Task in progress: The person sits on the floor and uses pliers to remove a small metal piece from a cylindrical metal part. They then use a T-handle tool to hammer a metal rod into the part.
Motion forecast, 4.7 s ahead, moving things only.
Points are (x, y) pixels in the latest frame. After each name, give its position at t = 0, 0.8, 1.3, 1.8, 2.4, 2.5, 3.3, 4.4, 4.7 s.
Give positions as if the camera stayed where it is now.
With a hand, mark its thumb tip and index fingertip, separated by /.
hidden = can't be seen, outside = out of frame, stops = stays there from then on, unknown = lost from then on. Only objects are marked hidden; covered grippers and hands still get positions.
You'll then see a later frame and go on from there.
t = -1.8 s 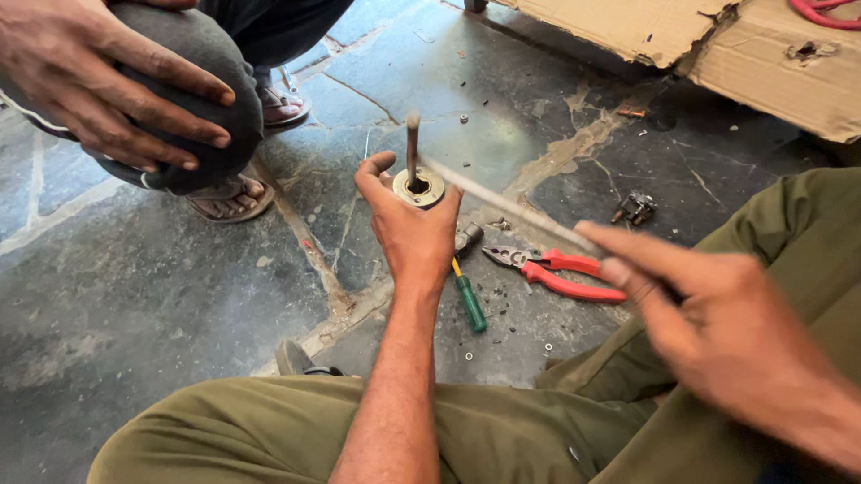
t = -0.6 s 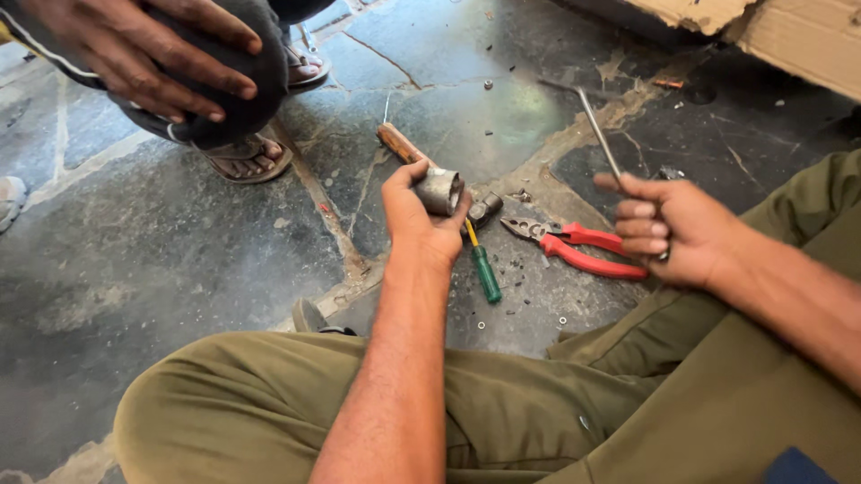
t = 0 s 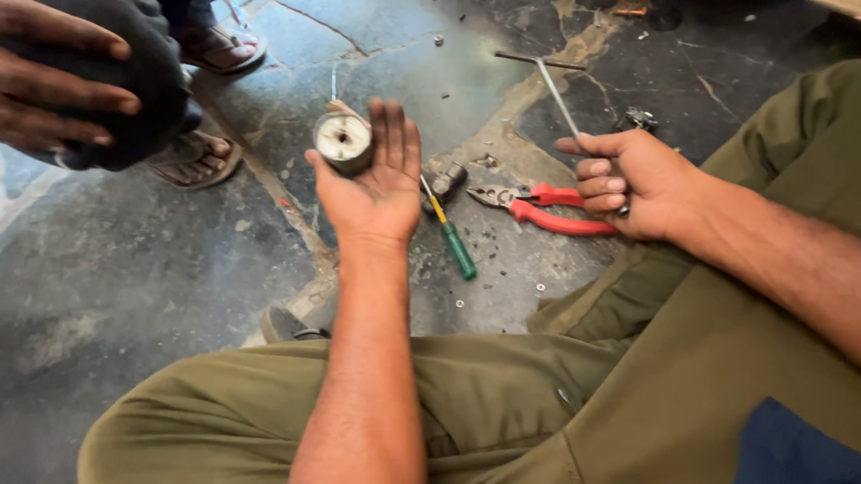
cylindrical metal part: (344, 142) (402, 168) (363, 182) (370, 165) (385, 156) (398, 163) (404, 156) stops
metal T-handle wrench: (566, 114) (586, 99) (587, 108) (518, 124) (485, 110) (484, 124) (492, 155) stops
left hand: (309, 153)/(363, 115) (369, 133)/(401, 155) (345, 143)/(372, 169) (350, 140)/(387, 166) (358, 126)/(386, 151) (371, 133)/(399, 156) (379, 127)/(410, 161) stops
right hand: (581, 144)/(565, 150) (597, 128)/(573, 130) (596, 133)/(576, 134) (547, 157)/(533, 154) (534, 161)/(526, 133) (538, 168)/(528, 137) (538, 188)/(522, 153) (539, 184)/(521, 143) (534, 182)/(519, 145)

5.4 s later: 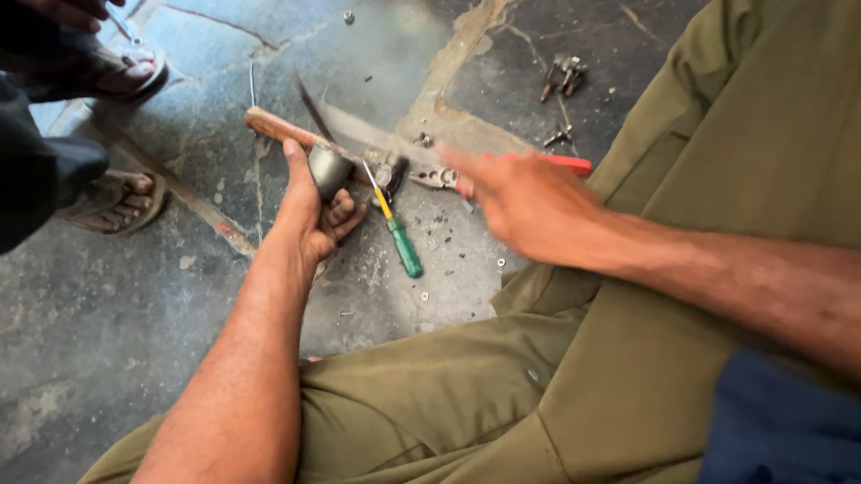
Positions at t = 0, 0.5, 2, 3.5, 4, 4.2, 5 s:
metal T-handle wrench: (404, 147) (416, 149) (415, 149) (395, 96) (408, 154) (408, 152) (401, 77)
left hand: (286, 144)/(344, 173) (310, 146)/(337, 162) (300, 138)/(334, 162) (286, 143)/(335, 169) (292, 140)/(332, 158) (286, 142)/(329, 158) (294, 132)/(323, 159)
right hand: (478, 187)/(437, 140) (472, 180)/(450, 147) (492, 174)/(435, 124) (483, 168)/(434, 112) (488, 190)/(428, 148) (496, 196)/(439, 155) (481, 155)/(447, 100)

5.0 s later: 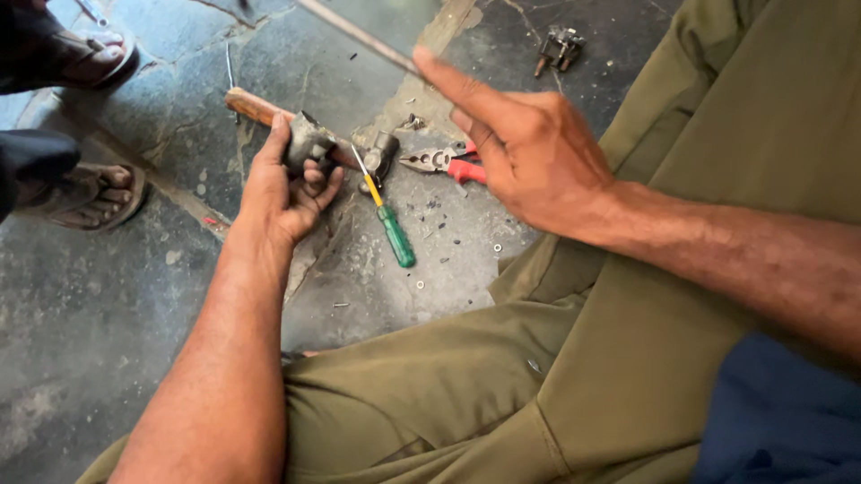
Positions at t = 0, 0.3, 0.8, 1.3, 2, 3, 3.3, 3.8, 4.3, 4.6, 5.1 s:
metal T-handle wrench: (383, 50) (390, 75) (376, 55) (406, 125) (401, 103) (411, 11) (395, 46) (403, 41) (409, 118) (387, 65) (417, 138)
left hand: (274, 115)/(307, 143) (272, 118)/(308, 144) (274, 123)/(308, 147) (276, 117)/(311, 137) (285, 123)/(321, 141) (293, 132)/(312, 136) (298, 133)/(314, 130) (301, 133)/(316, 129) stops
right hand: (471, 133)/(433, 74) (464, 143)/(429, 78) (470, 137)/(417, 80) (477, 158)/(428, 109) (472, 151)/(439, 101) (483, 139)/(428, 77) (483, 128)/(447, 73) (491, 136)/(447, 74) (501, 161)/(442, 106) (494, 154)/(445, 98) (492, 160)/(441, 122)

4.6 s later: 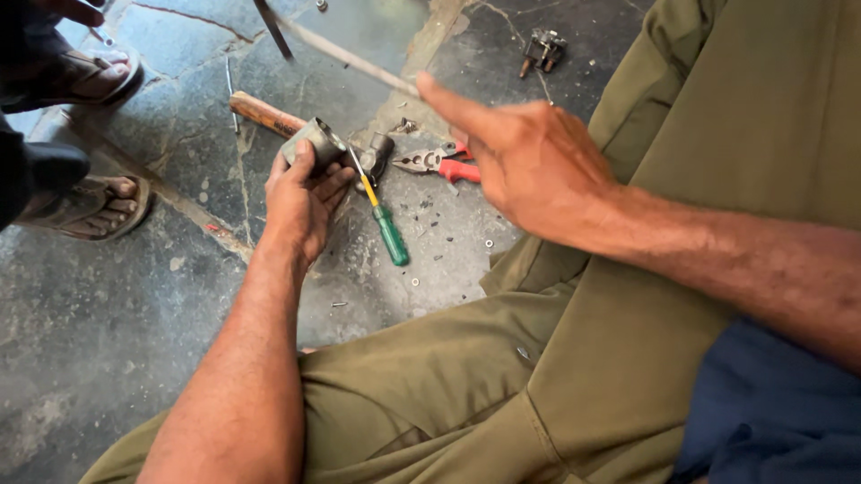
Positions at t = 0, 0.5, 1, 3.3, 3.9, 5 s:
cylindrical metal part: (313, 147) (314, 149) (315, 149) hidden (266, 152) (338, 156)
metal T-handle wrench: (377, 74) (409, 143) (408, 141) (420, 152) (432, 108) (499, 6)
right hand: (485, 156)/(433, 103) (483, 162)/(431, 126) (476, 162)/(425, 115) (469, 216)/(448, 156) (476, 149)/(468, 107) (487, 38)/outside

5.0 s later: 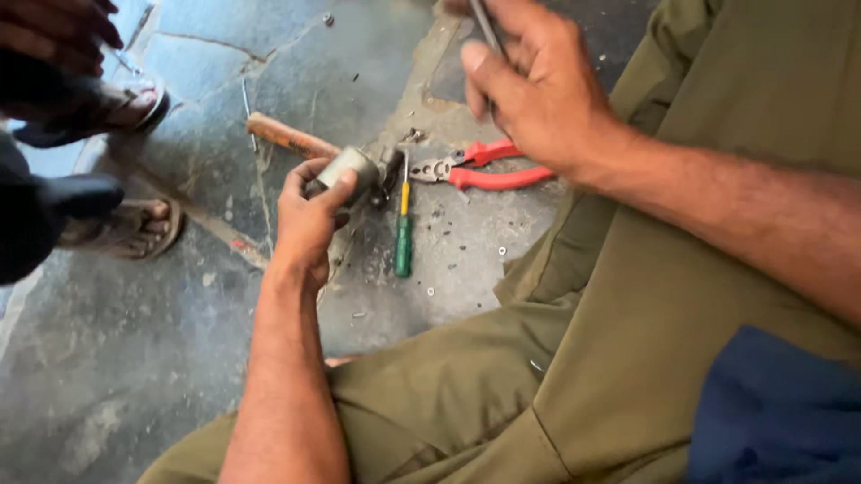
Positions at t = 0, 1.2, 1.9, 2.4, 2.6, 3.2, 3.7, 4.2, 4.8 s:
metal T-handle wrench: (484, 27) (439, 129) (436, 137) (434, 142) (437, 130) (438, 128) (434, 121) (431, 126) (408, 84)
left hand: (349, 173)/(332, 161) (360, 198)/(347, 157) (368, 189)/(341, 151) (379, 181)/(338, 144) (380, 178)/(342, 141) (376, 171)/(338, 134) (348, 157)/(343, 139) (373, 192)/(330, 145) (373, 177)/(325, 143)
right hand: (474, 59)/(463, 18) (503, 141)/(476, 118) (510, 143)/(479, 122) (500, 148)/(482, 125) (500, 140)/(478, 118) (505, 135)/(479, 116) (513, 122)/(482, 104) (497, 126)/(475, 100) (483, 100)/(471, 69)

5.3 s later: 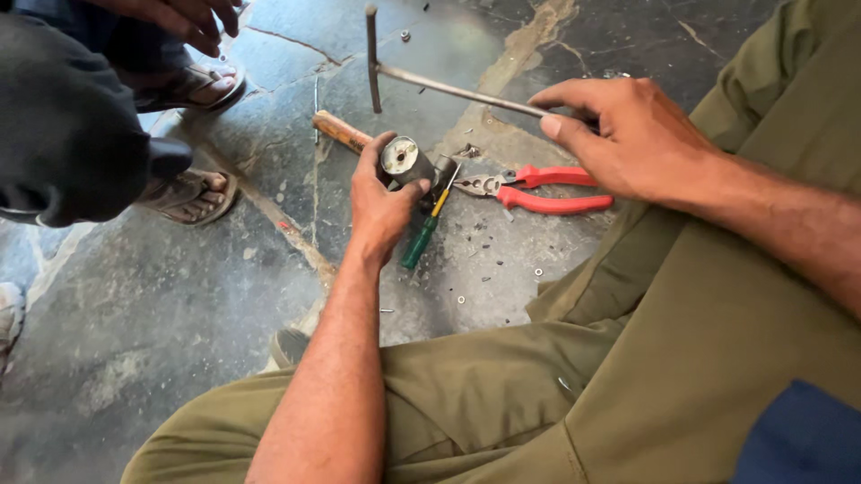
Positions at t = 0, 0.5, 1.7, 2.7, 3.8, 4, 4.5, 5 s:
cylindrical metal part: (405, 161) (406, 169) (406, 173) (408, 175) (410, 184) stops
metal T-handle wrench: (482, 98) (555, 45) (510, 50) (490, 161) (485, 153) (526, 76) (464, 126) (498, 176)
left hand: (426, 187)/(397, 136) (443, 176)/(399, 147) (429, 193)/(389, 162) (432, 196)/(391, 164) (444, 207)/(397, 165) stops
right hand: (547, 127)/(537, 101) (574, 83)/(558, 84) (584, 116)/(562, 73) (554, 163)/(524, 126) (560, 171)/(531, 137) (563, 143)/(531, 93) (558, 172)/(518, 131) (553, 186)/(521, 151)

